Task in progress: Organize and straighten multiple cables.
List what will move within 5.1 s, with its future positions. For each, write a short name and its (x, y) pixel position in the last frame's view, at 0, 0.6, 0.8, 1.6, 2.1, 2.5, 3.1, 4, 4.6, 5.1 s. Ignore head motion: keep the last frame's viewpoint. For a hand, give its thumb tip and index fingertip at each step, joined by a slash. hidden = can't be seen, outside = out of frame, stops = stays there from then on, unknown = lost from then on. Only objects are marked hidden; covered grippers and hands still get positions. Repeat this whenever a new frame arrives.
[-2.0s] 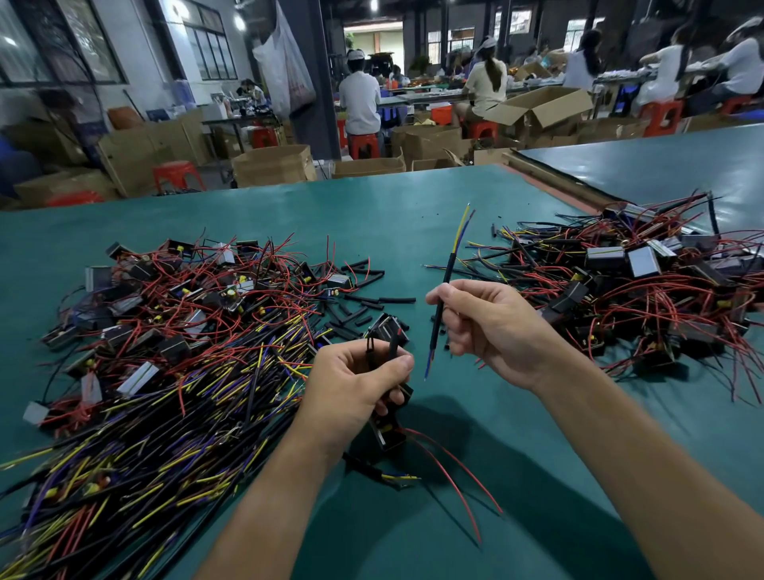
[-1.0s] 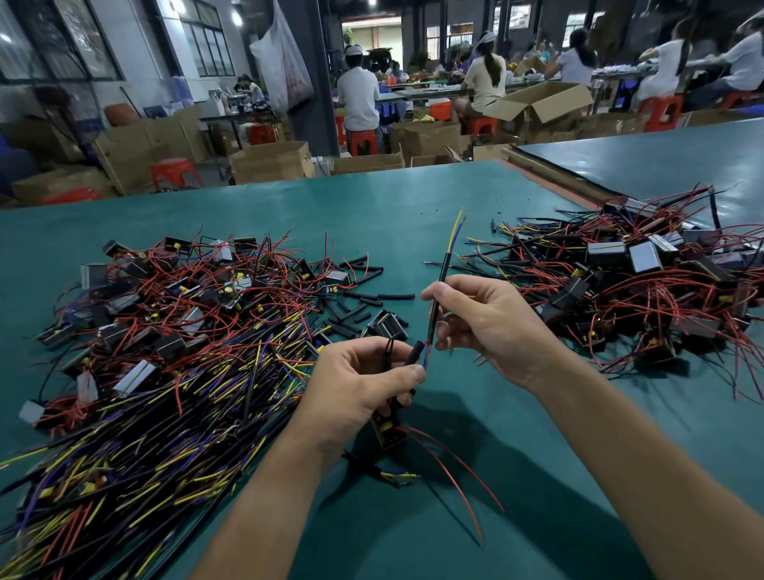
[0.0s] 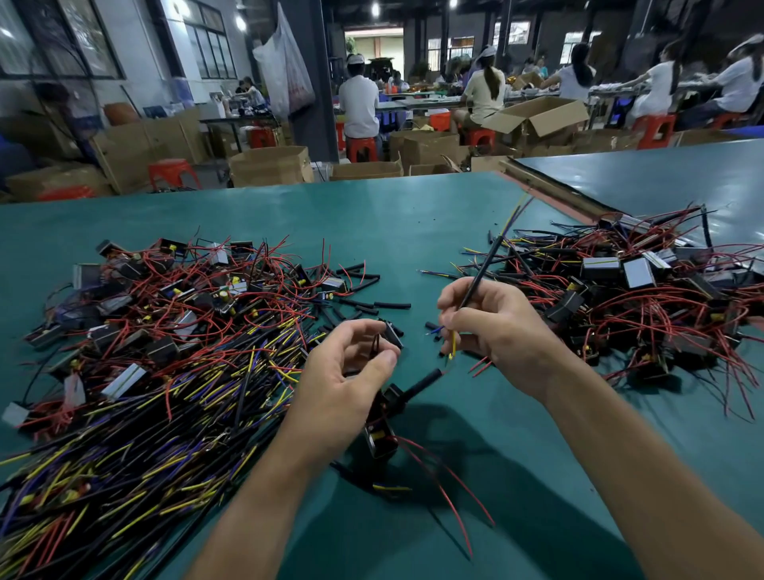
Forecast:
black-sleeved cable with yellow and purple wires: (480, 275) (471, 282) (474, 281) (482, 296) (487, 294) (485, 295) (490, 296) (504, 299) (506, 312) (436, 287)
black module assembly with red wires: (381, 433) (379, 431) (371, 456) (370, 459) (364, 462) (366, 465) (368, 460) (366, 472) stops
left hand: (391, 352)/(394, 335) (393, 344)/(397, 347) (402, 353)/(397, 339) (401, 348)/(406, 349) (397, 342)/(390, 352) (402, 355)/(407, 352) (403, 355)/(402, 363) (403, 363)/(411, 375) (408, 369)/(397, 369) (399, 358)/(390, 366)
right hand: (438, 321)/(439, 307) (419, 333)/(423, 326) (408, 337)/(414, 330) (412, 356)/(408, 355) (401, 348)/(404, 353) (406, 346)/(404, 350) (416, 346)/(405, 349) (407, 372)/(419, 374) (400, 355)/(403, 361) (417, 343)/(419, 329)

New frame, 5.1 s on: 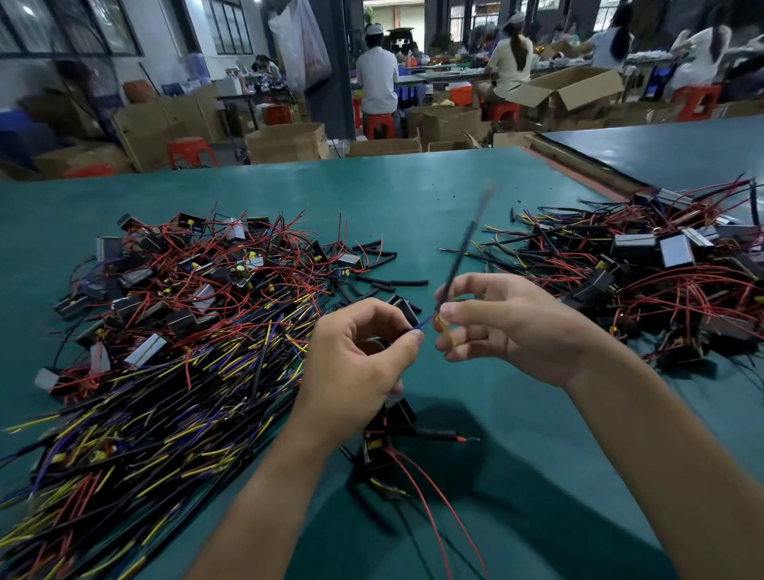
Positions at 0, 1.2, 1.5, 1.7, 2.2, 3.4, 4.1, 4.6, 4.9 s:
black-sleeved cable with yellow and purple wires: (458, 261) (430, 249) (424, 250) (424, 251) (428, 245) (444, 259) (415, 255) (333, 280) (309, 272)
left hand: (418, 334)/(409, 341) (423, 327)/(441, 368) (427, 340)/(435, 361) (433, 340)/(432, 357) (430, 347)/(434, 366) (400, 320)/(417, 326) (420, 336)/(425, 325) (393, 325)/(392, 312) (375, 312)/(374, 305)
right hand: (437, 318)/(438, 304) (426, 321)/(431, 317) (424, 325)/(429, 321) (421, 323)/(431, 323) (426, 320)/(434, 320) (430, 304)/(423, 309) (418, 319)/(403, 296) (454, 374)/(452, 365) (511, 487)/(441, 462)

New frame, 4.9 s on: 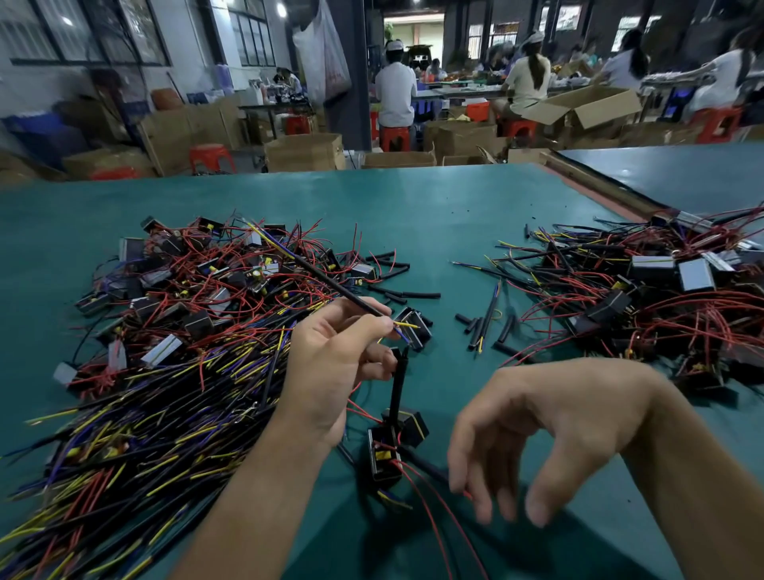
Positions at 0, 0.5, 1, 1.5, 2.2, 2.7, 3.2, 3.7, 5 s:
black-sleeved cable with yellow and purple wires: (326, 280) (316, 277) (304, 276) (328, 266) (367, 263) (360, 274) (364, 275) (359, 285) (359, 278)
left hand: (389, 323)/(389, 316) (386, 313)/(384, 311) (376, 311)/(380, 311) (380, 306)/(387, 312) (402, 322)/(421, 307) (407, 335)/(423, 324) (413, 341)/(426, 327) (406, 321)/(415, 332) (406, 329)/(418, 325)
right hand: (522, 508)/(450, 477) (432, 386)/(411, 383) (416, 400)/(409, 394) (419, 353)/(413, 359) (415, 349)/(413, 353) (411, 347)/(413, 358) (413, 348)/(418, 359) (415, 347)/(420, 361) (417, 351)/(425, 343)

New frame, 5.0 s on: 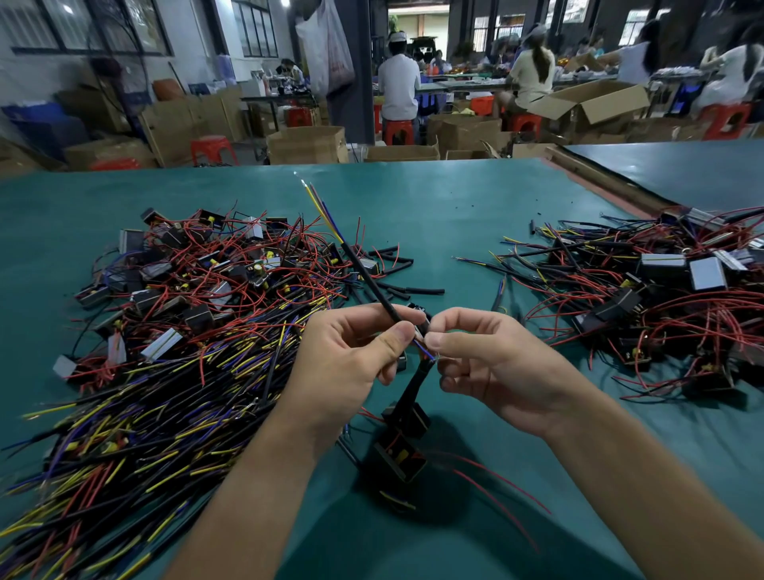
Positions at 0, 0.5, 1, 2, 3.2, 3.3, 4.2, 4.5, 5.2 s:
black-sleeved cable with yellow and purple wires: (364, 274) (361, 272) (373, 274) (341, 304) (337, 305) (337, 306) (356, 306) stops
left hand: (411, 327)/(425, 322) (403, 320)/(416, 318) (417, 329)/(423, 328) (426, 348)/(421, 349) (406, 344)/(407, 339) (413, 347)/(410, 340) (426, 364)/(430, 359) (424, 353)/(422, 366) (432, 360)/(426, 358)
right hand: (423, 349)/(432, 341) (416, 349)/(413, 348) (418, 348)/(425, 348) (423, 343)/(429, 342) (416, 363)/(420, 353) (417, 363)/(422, 356) (422, 364)/(427, 377) (419, 357)/(425, 373) (433, 355)/(431, 359)

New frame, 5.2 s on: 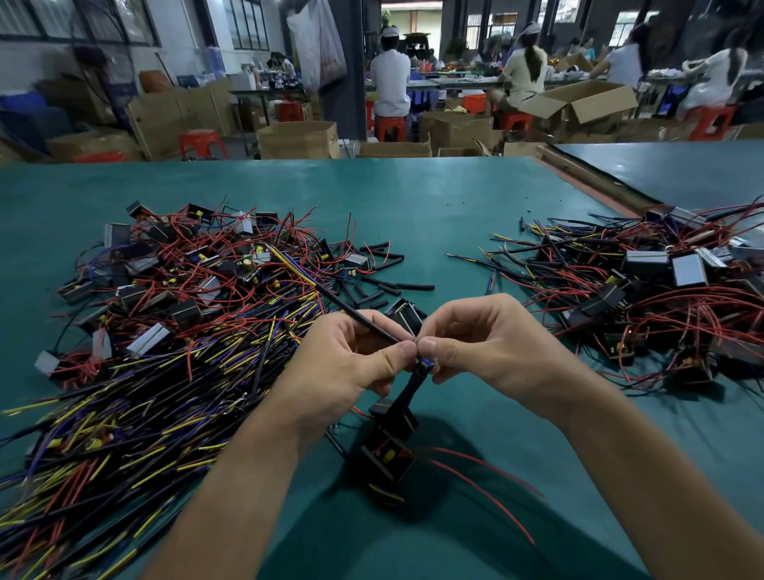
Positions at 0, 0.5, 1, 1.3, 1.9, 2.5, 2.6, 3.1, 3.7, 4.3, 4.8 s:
black-sleeved cable with yellow and purple wires: (341, 304) (339, 301) (337, 304) (334, 305) (337, 308) (346, 299) (359, 294) (425, 232) (420, 256) (462, 346) (454, 258)
black module assembly with red wires: (389, 450) (390, 447) (388, 448) (387, 449) (386, 451) (383, 454) (386, 451) (396, 423) (393, 430) stops
left hand: (419, 354)/(413, 352) (418, 352)/(405, 344) (421, 348)/(408, 340) (422, 346)/(409, 333) (422, 347)/(413, 339) (441, 356)/(414, 331) (446, 348)/(413, 325) (432, 347)/(417, 344) (428, 344)/(417, 337) (444, 364)/(437, 353) (454, 396)/(437, 372)
right hand: (420, 348)/(418, 353) (415, 342)/(418, 347) (413, 345)/(419, 355) (421, 350)/(418, 356) (418, 354)/(421, 368) (425, 360)/(430, 373) (427, 353)/(429, 367) (433, 303)/(431, 318) (430, 314)/(429, 280) (428, 301)/(431, 356) (441, 320)/(448, 317)

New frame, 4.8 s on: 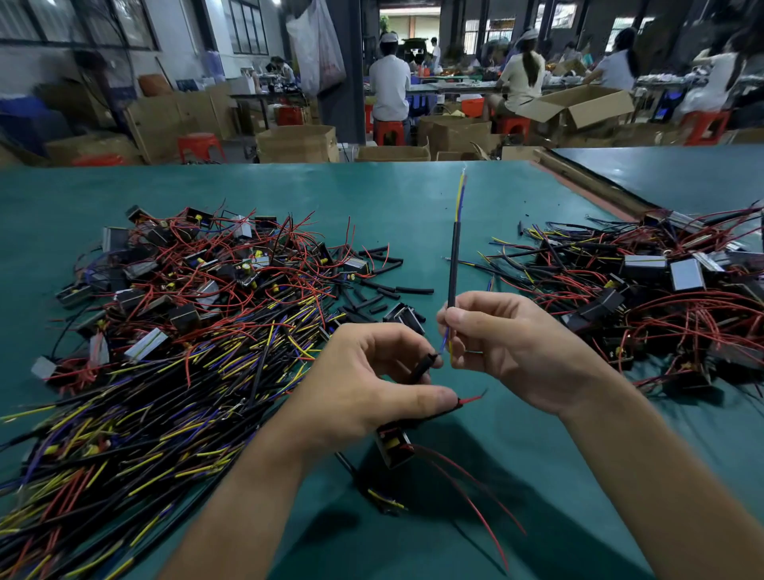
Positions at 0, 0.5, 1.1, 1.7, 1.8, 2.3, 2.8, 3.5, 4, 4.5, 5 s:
black-sleeved cable with yellow and purple wires: (454, 263) (466, 263) (472, 270) (473, 256) (474, 253) (458, 257) (476, 259) (479, 253) (485, 256) (492, 256) (502, 259)
black module assembly with red wires: (395, 440) (394, 440) (389, 441) (397, 438) (399, 434) (399, 425) (396, 427) (397, 427) (392, 427) (384, 426) (385, 424)
left hand: (453, 402)/(436, 377) (449, 373)/(433, 375) (444, 366)/(428, 365) (423, 358)/(417, 348) (429, 361)/(429, 351) (430, 356)/(436, 345) (430, 346)/(433, 331) (429, 361)/(435, 328) (426, 359)/(420, 323) (428, 360)/(409, 330) (439, 361)/(410, 329)
right hand: (440, 326)/(447, 322) (444, 326)/(439, 329) (430, 346)/(430, 333) (440, 326)/(432, 321) (446, 323)/(435, 321) (441, 337)/(429, 335) (428, 334)/(436, 296) (429, 312)/(429, 319) (426, 332)/(429, 329) (423, 336)/(431, 328) (434, 308)/(427, 331)

